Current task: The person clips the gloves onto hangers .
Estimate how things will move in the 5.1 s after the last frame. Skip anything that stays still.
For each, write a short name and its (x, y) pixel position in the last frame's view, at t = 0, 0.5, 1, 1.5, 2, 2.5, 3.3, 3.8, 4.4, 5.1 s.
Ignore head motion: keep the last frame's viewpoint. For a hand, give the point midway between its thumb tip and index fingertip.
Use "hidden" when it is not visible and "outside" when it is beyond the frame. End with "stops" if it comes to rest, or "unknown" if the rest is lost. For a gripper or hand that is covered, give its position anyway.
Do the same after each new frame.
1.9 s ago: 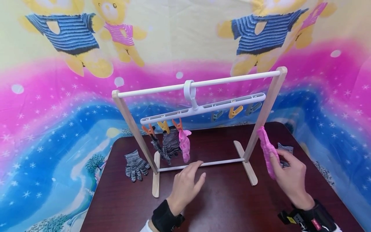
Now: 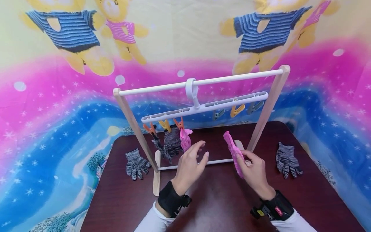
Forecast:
pink glove: (235, 153) (231, 152) (228, 149) (226, 148) stops
left hand: (208, 148) (208, 139) (210, 131) (212, 121) (216, 115) (220, 114) (224, 114) (225, 113) (223, 116) (222, 118)
right hand: (240, 154) (236, 153) (232, 150) (231, 148) stops

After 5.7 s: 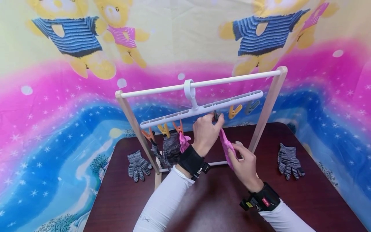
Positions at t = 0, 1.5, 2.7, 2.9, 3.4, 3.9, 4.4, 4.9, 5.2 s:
pink glove: (227, 146) (226, 142) (226, 142) (225, 142) (226, 142) (228, 142) (229, 141) (229, 140) (228, 139)

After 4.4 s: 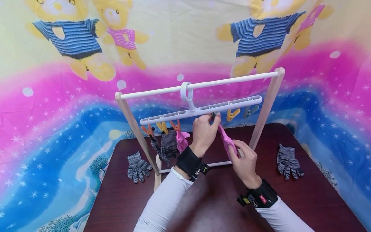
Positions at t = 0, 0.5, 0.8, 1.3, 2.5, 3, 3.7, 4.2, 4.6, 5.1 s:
pink glove: (228, 142) (227, 140) (227, 139) (226, 137) (226, 139) (225, 141) (224, 143) (222, 145) (221, 145) (212, 147)
left hand: (218, 121) (218, 120) (218, 120) (218, 121) (224, 119) (223, 119) (219, 120) (216, 125) (215, 131) (213, 139)

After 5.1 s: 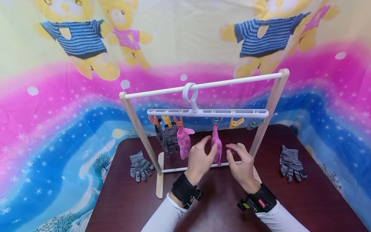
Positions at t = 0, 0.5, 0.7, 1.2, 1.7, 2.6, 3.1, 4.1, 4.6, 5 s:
left hand: (216, 140) (213, 148) (210, 152) (206, 161) (204, 170) (198, 181) (194, 183) (158, 180) (146, 174) (145, 170)
right hand: (229, 149) (230, 154) (230, 155) (231, 161) (232, 166) (226, 177) (219, 183) (204, 189) (195, 193) (190, 195)

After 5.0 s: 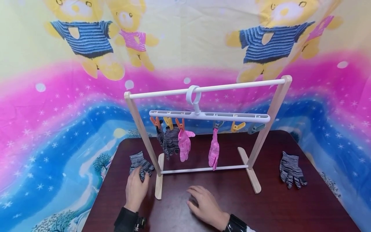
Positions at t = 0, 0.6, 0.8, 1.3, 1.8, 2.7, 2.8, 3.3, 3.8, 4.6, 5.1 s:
grey knit glove: (141, 166) (141, 166) (141, 166) (140, 164) (137, 165) (135, 173) (135, 173) (136, 173) (136, 170) (132, 173) (136, 177)
left hand: (145, 170) (144, 164) (144, 162) (149, 162) (148, 164) (144, 172) (143, 172) (139, 172) (136, 169) (129, 172) (133, 176)
right hand: (189, 197) (182, 192) (181, 191) (180, 191) (181, 191) (183, 192) (183, 192) (184, 191) (184, 190) (187, 189) (189, 188)

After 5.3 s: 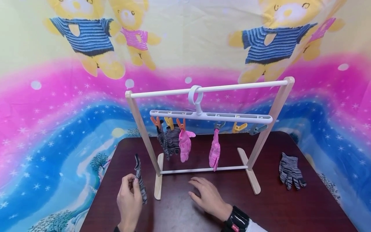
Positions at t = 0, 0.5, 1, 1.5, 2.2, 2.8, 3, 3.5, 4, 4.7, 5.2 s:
grey knit glove: (140, 179) (155, 182) (173, 188) (191, 190) (213, 184) (222, 180) (224, 177) (226, 170) (226, 164) (226, 157) (226, 157)
left hand: (136, 179) (151, 183) (170, 189) (190, 192) (213, 186) (222, 182) (225, 180) (226, 172) (227, 167) (227, 159) (227, 159)
right hand: (191, 188) (196, 186) (204, 183) (216, 181) (229, 171) (234, 161) (235, 158) (238, 144) (240, 134) (239, 124) (237, 122)

